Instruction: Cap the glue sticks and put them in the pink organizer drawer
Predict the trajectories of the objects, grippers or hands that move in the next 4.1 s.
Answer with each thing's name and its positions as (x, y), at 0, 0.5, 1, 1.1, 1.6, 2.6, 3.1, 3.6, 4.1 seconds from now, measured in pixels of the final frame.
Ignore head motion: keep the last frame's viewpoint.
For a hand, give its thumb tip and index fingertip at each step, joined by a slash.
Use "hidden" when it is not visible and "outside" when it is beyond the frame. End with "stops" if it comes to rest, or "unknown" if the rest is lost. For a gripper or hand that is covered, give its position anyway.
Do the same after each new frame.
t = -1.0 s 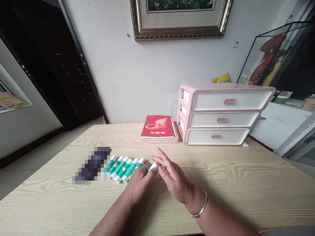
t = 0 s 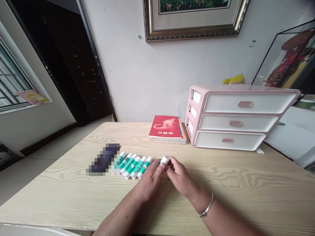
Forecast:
green and white glue stick: (162, 165) (170, 173) (167, 183) (169, 184) (183, 173) (183, 173) (183, 173) (196, 163) (189, 162)
green and white glue stick: (144, 167) (144, 167) (151, 172) (158, 174) (174, 174) (174, 174) (174, 174) (190, 166) (186, 164)
green and white glue stick: (138, 167) (138, 167) (144, 171) (151, 174) (167, 174) (167, 174) (167, 174) (184, 167) (184, 166)
green and white glue stick: (132, 167) (132, 167) (141, 168) (146, 171) (170, 173) stops
green and white glue stick: (128, 165) (133, 165) (137, 166) (142, 168) (163, 169) stops
green and white glue stick: (125, 162) (128, 164) (132, 165) (136, 167) (146, 171) stops
green and white glue stick: (119, 161) (124, 162) (128, 163) (132, 165) (137, 176) (139, 175) stops
small glue stick cap: (165, 160) (169, 161) (163, 171) (166, 172) (179, 162) (179, 162) (179, 162) (191, 155) (184, 156)
white organizer drawer with pink handle: (227, 140) (227, 140) (227, 140) (227, 140) (227, 140) (228, 141) (239, 155) stops
left hand: (166, 164)/(170, 168) (132, 155)/(131, 151) (138, 164)/(134, 158) (141, 166)/(138, 160) (139, 164)/(137, 165) (141, 167)/(139, 163) stops
right hand: (164, 163)/(163, 165) (168, 161)/(168, 158) (166, 163)/(165, 160) (167, 164)/(166, 159) (183, 158)/(181, 154) (226, 140)/(225, 142) (236, 153)/(234, 158) (182, 171)/(185, 161) (189, 178)/(185, 162)

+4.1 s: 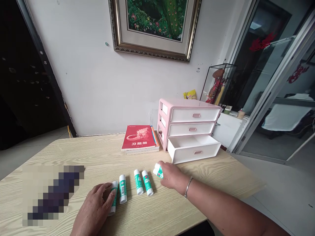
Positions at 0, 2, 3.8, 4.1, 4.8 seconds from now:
green and white glue stick: (147, 183) (147, 183) (179, 143) (177, 143) hidden
green and white glue stick: (138, 182) (138, 182) (178, 145) (176, 145) hidden
green and white glue stick: (113, 197) (113, 197) (113, 197) (113, 197) (114, 190)
left hand: (114, 189)/(113, 185) (113, 187)/(114, 186) (111, 186)/(113, 187) (109, 185)/(112, 188) (107, 185)/(110, 192)
right hand: (164, 182)/(159, 169) (170, 137)/(172, 137) (183, 148)/(179, 146) (174, 141)/(175, 139) (113, 201)/(116, 190)

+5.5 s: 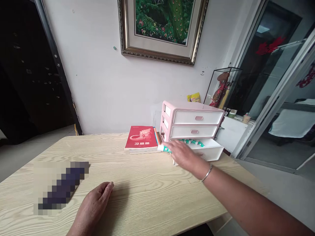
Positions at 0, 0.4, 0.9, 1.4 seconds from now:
green and white glue stick: (167, 147) (183, 142) hidden hidden
green and white glue stick: (165, 149) (182, 144) hidden hidden
right hand: (173, 153)/(163, 144) (188, 148)/(182, 144) (192, 149)/(197, 139) (180, 153)/(197, 147)

